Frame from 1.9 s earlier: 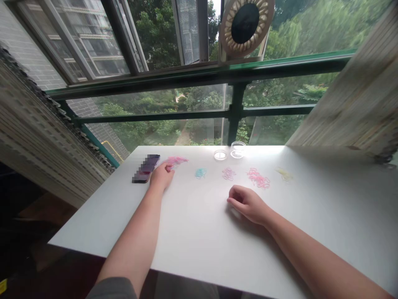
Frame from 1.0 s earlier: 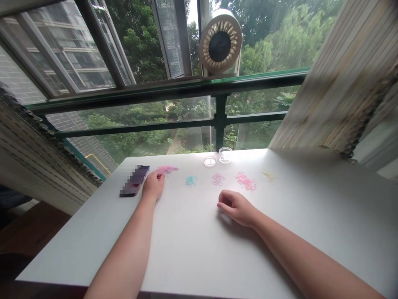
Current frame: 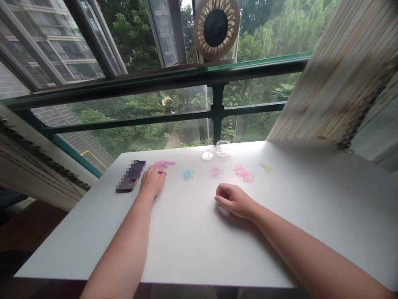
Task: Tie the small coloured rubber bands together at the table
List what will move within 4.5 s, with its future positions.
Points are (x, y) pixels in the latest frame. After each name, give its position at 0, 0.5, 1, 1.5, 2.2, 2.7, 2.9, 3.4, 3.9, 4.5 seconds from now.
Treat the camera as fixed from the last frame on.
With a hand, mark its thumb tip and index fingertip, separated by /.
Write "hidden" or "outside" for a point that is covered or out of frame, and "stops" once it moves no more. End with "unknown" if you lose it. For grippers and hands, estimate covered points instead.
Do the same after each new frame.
small pink rubber band: hidden (177, 171) (210, 188) (215, 193) (216, 195) (217, 189) (222, 184) (219, 191) stops
left hand: (164, 173)/(163, 175) (176, 172)/(177, 171) (209, 189)/(210, 188) (215, 194)/(216, 194) (214, 197)/(217, 196) (213, 190)/(215, 190) (219, 185)/(218, 183) (216, 193)/(215, 192) stops
right hand: (218, 199)/(221, 200) (218, 198)/(221, 200) (217, 196)/(216, 193) (218, 194)/(218, 196) (218, 197)/(218, 199) (222, 193)/(221, 192) (224, 188)/(225, 187) (223, 192)/(223, 192) (223, 192)/(223, 192) (222, 193)/(221, 195)

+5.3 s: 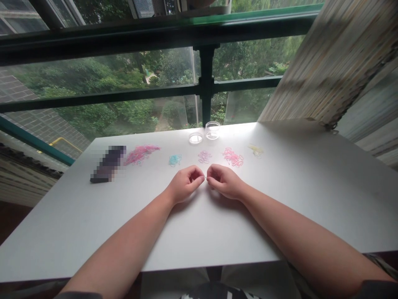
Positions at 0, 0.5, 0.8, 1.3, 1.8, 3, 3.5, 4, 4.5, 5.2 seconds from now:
left hand: (204, 179)/(203, 180) (207, 182)/(204, 182) (207, 181)/(204, 182) (206, 180)/(204, 182) (205, 178)/(203, 179) (203, 180)/(202, 180) (198, 176)/(198, 177) (169, 160)/(170, 160) (169, 161)/(170, 158) (164, 162)/(170, 158)

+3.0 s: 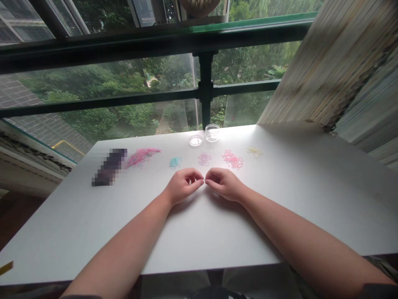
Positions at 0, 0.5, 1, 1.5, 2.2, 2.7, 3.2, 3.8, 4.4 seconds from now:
left hand: (203, 182)/(202, 182) (199, 178)/(198, 180) (170, 162)/(171, 162) (170, 163)/(170, 160) (164, 164)/(171, 161) (140, 163)/(142, 157) (136, 169)/(140, 163) (139, 164)/(140, 164) (156, 158)/(157, 156)

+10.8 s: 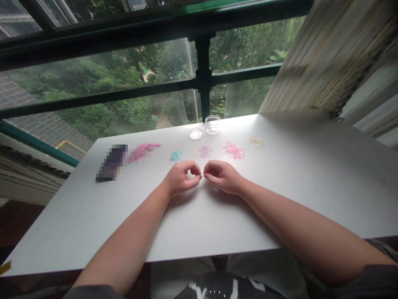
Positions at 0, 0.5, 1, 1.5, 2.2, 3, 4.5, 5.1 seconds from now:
small pink rubber band: (203, 175) (203, 175) (203, 176) (203, 176) (203, 175) (195, 168) hidden hidden
left hand: (198, 177)/(199, 176) (200, 178)/(202, 176) (200, 177)/(200, 178) (201, 178)/(199, 179) (202, 178)/(202, 175) (192, 171)/(194, 171) (171, 167)/(169, 167) (170, 168)/(169, 168)

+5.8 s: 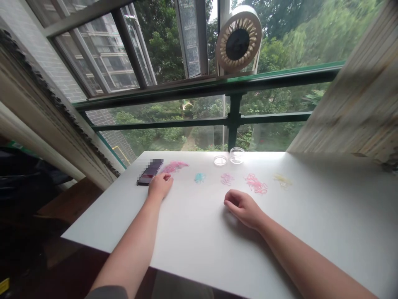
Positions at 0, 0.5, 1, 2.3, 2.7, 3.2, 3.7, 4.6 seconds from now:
left hand: (172, 179)/(170, 177) (173, 176)/(174, 175) (180, 175)/(180, 176) (228, 195)/(223, 193) (229, 196)/(224, 194) (227, 195)/(226, 193) (226, 194)/(225, 193) (225, 192)/(224, 190)
right hand: (227, 203)/(228, 206) (226, 202)/(228, 205) (227, 202)/(228, 204) (230, 195)/(229, 195) (231, 195)/(229, 195) (230, 194)/(229, 196) stops

